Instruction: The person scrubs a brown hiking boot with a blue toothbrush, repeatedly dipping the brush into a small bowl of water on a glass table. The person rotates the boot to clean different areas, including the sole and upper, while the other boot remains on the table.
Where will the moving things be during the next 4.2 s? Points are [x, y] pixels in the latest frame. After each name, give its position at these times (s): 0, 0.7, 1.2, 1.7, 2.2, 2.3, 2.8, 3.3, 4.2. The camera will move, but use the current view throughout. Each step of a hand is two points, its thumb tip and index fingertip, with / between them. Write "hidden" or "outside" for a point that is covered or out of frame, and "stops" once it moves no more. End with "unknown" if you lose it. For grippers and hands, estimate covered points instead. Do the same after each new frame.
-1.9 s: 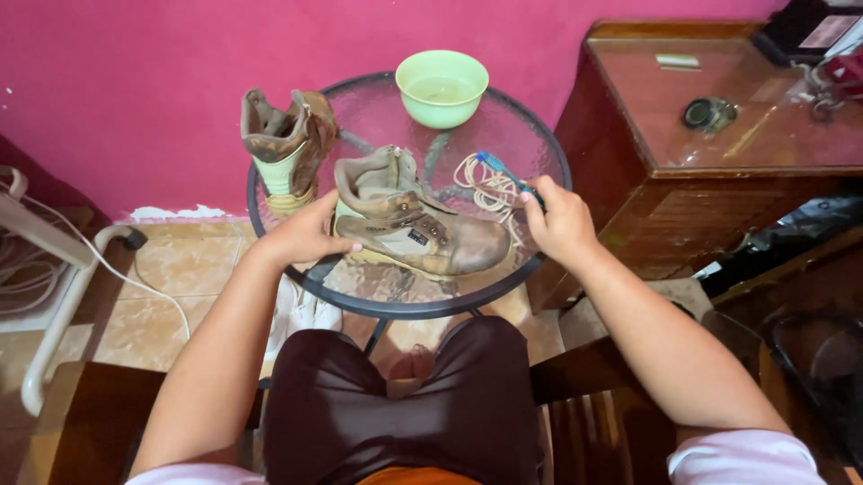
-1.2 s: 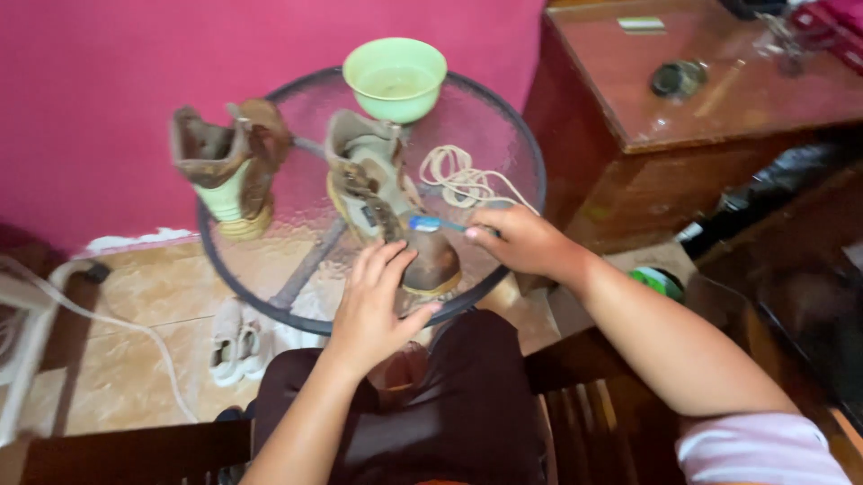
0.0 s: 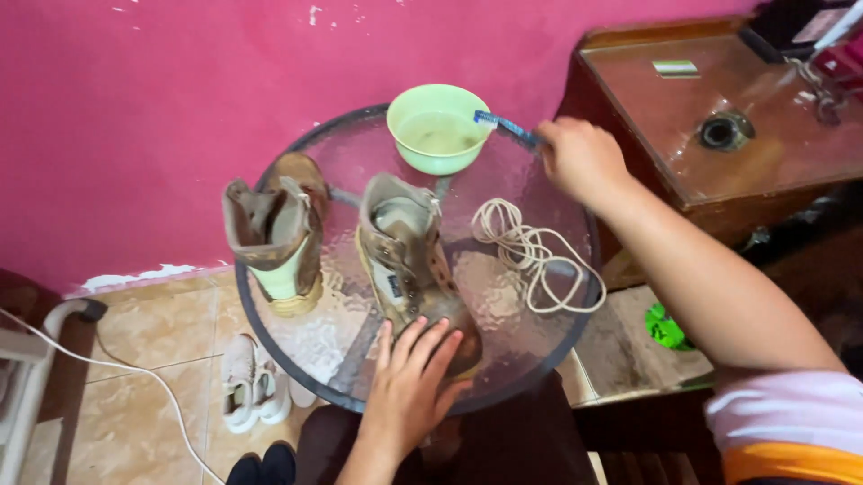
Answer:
brown hiking boot: [415, 276] [414, 275] [412, 273] [416, 278] [420, 282] [423, 281] stops
blue toothbrush: [512, 128] [480, 119] [496, 301] [483, 336] [486, 308] [479, 338] [473, 303] [454, 335] [483, 345]
left hand: [470, 383]/[459, 334] [467, 380]/[441, 322] [467, 384]/[433, 318] [467, 382]/[433, 323] [467, 384]/[437, 329] [465, 383]/[437, 333] [471, 385]/[413, 308] [469, 389]/[393, 302] [463, 385]/[428, 307]
right hand: [549, 149]/[543, 144] [501, 128]/[512, 139] [531, 312]/[522, 320] [521, 341]/[507, 329] [520, 317]/[523, 308] [512, 346]/[504, 333] [503, 313]/[506, 303] [484, 337]/[496, 324] [514, 356]/[515, 341]

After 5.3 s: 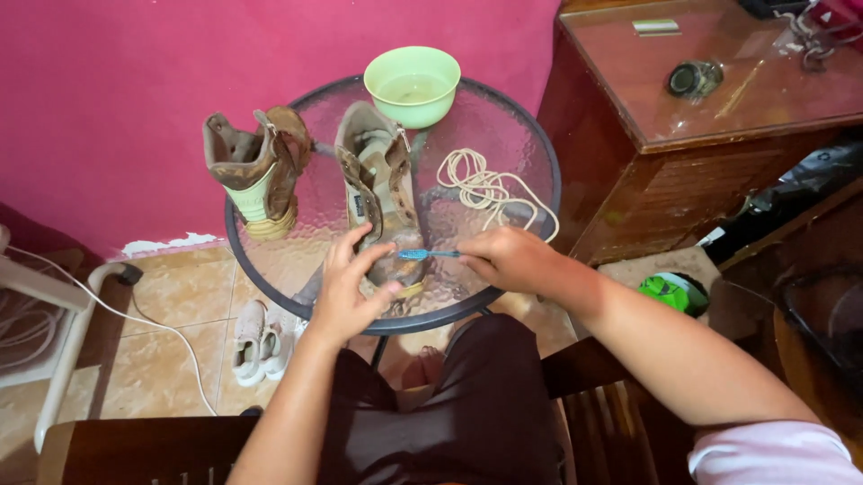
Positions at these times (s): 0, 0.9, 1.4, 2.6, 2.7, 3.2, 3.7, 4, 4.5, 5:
brown hiking boot: [382, 199] [388, 215] [380, 214] [390, 229] [393, 231] [398, 226] [399, 230] [401, 232] stops
blue toothbrush: [434, 253] [481, 203] [445, 79] [409, 186] [399, 217] [411, 200] [422, 188] [414, 181] [415, 177] [412, 194]
left hand: [402, 287]/[394, 247] [380, 164]/[379, 162] [392, 168]/[385, 161] [378, 172]/[388, 181] [372, 170]/[382, 177] [366, 171]/[376, 182] [354, 170]/[368, 188] [363, 171]/[374, 189] [368, 169]/[380, 187] [396, 229]/[382, 184]
right hand: [465, 263]/[461, 257] [491, 215]/[487, 203] [472, 88]/[463, 84] [437, 204]/[432, 191] [426, 232]/[421, 221] [442, 214]/[438, 201] [446, 204]/[443, 190] [448, 203]/[441, 188] [448, 201]/[444, 189] [438, 213]/[435, 201]

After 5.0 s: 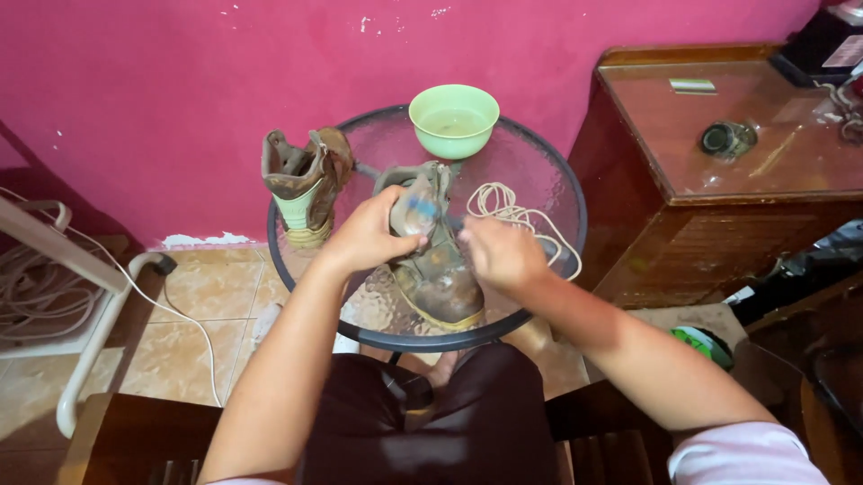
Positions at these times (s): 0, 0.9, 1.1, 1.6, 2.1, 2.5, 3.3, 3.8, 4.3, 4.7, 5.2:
brown hiking boot: [431, 253] [437, 251] [438, 254] [440, 252] [440, 249] [441, 250] [440, 249] [438, 246] [436, 234] stops
blue toothbrush: [442, 216] [444, 201] [432, 224] [443, 225] [444, 213] [447, 207] [442, 227] [450, 253] [463, 214] [454, 238] [457, 217]
left hand: [425, 247]/[417, 203] [432, 234]/[429, 211] [433, 236]/[431, 202] [431, 224]/[440, 195] [419, 224]/[421, 211] [417, 243]/[420, 218] [409, 213]/[419, 183] [410, 210]/[416, 181] [405, 209]/[403, 193] [424, 211]/[418, 200] [413, 197]/[409, 185]
right hand: [465, 237]/[463, 225] [476, 228]/[469, 212] [461, 243]/[454, 226] [477, 235]/[469, 222] [470, 233]/[466, 220] [475, 231]/[471, 217] [476, 235]/[468, 221] [478, 254]/[475, 250] [487, 231]/[492, 226] [484, 246]/[484, 246] [483, 237]/[475, 227]

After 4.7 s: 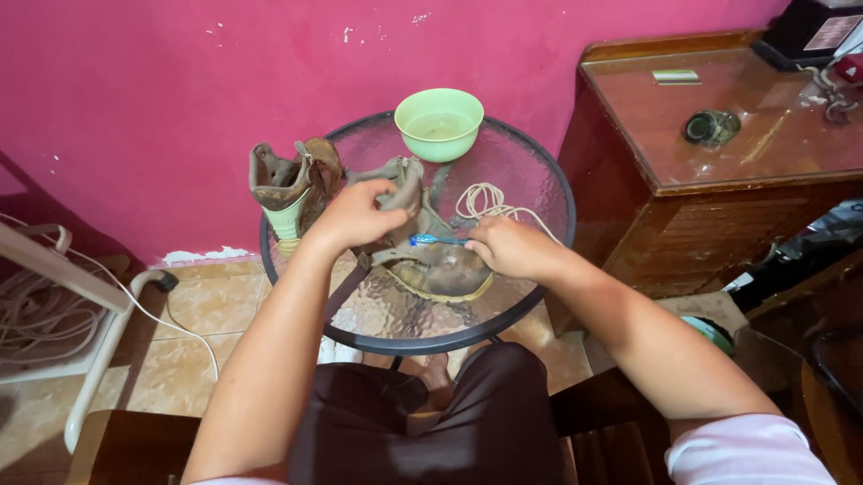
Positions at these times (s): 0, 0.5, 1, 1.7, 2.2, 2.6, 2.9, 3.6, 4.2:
brown hiking boot: [423, 237] [423, 234] [423, 237] [417, 237] [411, 237] [412, 241] [411, 242] [410, 240] [424, 257]
blue toothbrush: [442, 240] [444, 220] [434, 247] [432, 236] [444, 201] [435, 203] [444, 188] [460, 183] [424, 218]
left hand: [408, 215]/[404, 204] [397, 202]/[394, 191] [401, 204]/[396, 185] [386, 197]/[379, 181] [376, 207]/[379, 189] [372, 212]/[376, 198] [382, 220]/[382, 202] [393, 229]/[394, 202] [401, 237]/[399, 206]
right hand: [472, 246]/[473, 247] [470, 237]/[462, 228] [463, 251]/[459, 247] [468, 239]/[459, 232] [474, 220]/[466, 211] [472, 220]/[462, 205] [474, 211]/[465, 197] [491, 206]/[480, 191] [462, 233]/[455, 219]

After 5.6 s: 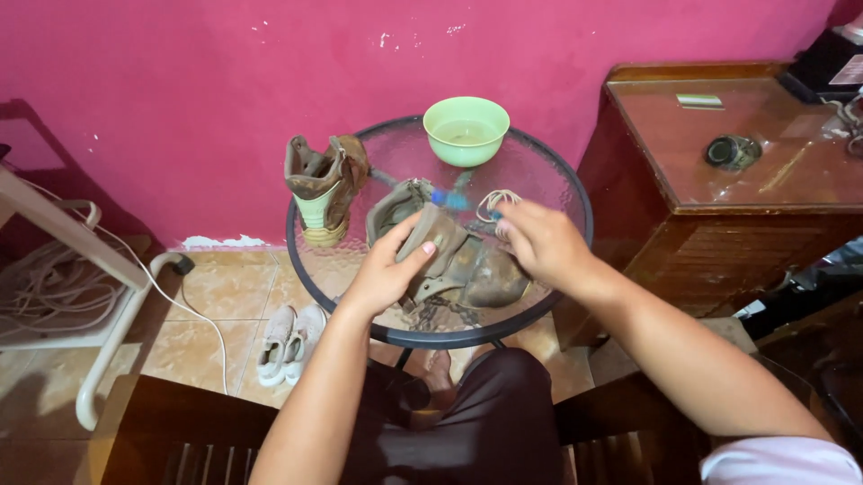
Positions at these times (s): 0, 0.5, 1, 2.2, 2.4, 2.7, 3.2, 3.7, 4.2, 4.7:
blue toothbrush: [467, 205] [463, 231] [478, 215] [498, 205] [480, 237] [489, 241] [508, 246] [497, 228] [474, 241] [473, 228]
left hand: [433, 244]/[431, 209] [450, 265]/[448, 221] [446, 271]/[443, 225] [428, 246]/[426, 220] [425, 237]/[425, 216] [430, 226]/[427, 207] [429, 213]/[429, 198] [452, 247]/[449, 211] [436, 213]/[437, 205] [432, 207]/[441, 209]
right hand: [502, 226]/[492, 207] [495, 249]/[493, 236] [510, 236]/[505, 221] [525, 228]/[519, 214] [512, 247]/[504, 234] [525, 246]/[514, 235] [537, 248]/[524, 240] [532, 233]/[524, 225] [509, 249]/[497, 235] [505, 241]/[497, 226]

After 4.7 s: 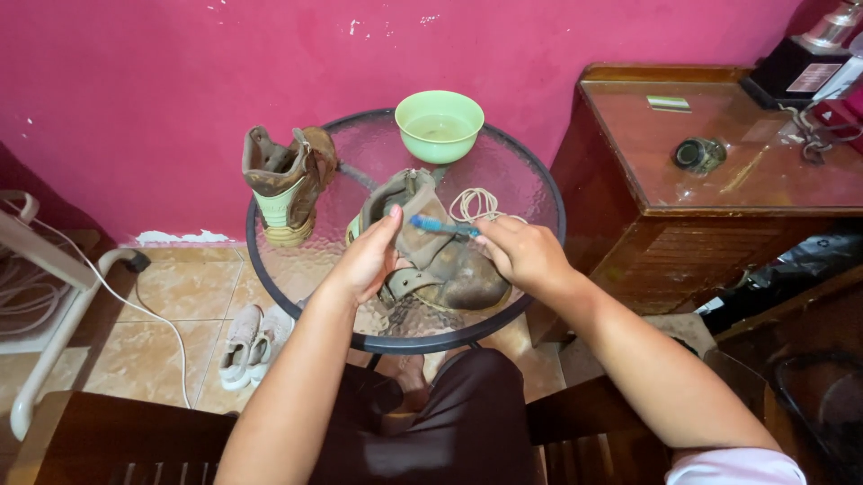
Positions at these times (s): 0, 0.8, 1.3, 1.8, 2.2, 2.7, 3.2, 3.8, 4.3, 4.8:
blue toothbrush: [446, 228] [437, 244] [444, 248] [455, 221] [449, 233] [448, 237] [461, 233] [462, 244] [473, 236] [494, 246]
left hand: [403, 206]/[414, 208] [408, 203]/[412, 214] [411, 204]/[421, 214] [448, 250]/[446, 211] [452, 246]/[449, 207] [416, 226]/[424, 204] [423, 211]/[426, 196] [421, 216]/[425, 201] [413, 215]/[416, 205] [410, 211]/[414, 198]
right hand: [479, 242]/[471, 226] [477, 253]/[466, 239] [481, 259]/[469, 244] [482, 246]/[477, 228] [479, 251]/[475, 231] [474, 255]/[469, 237] [491, 245]/[489, 229] [490, 251]/[485, 238] [503, 242]/[493, 229] [525, 254]/[514, 254]

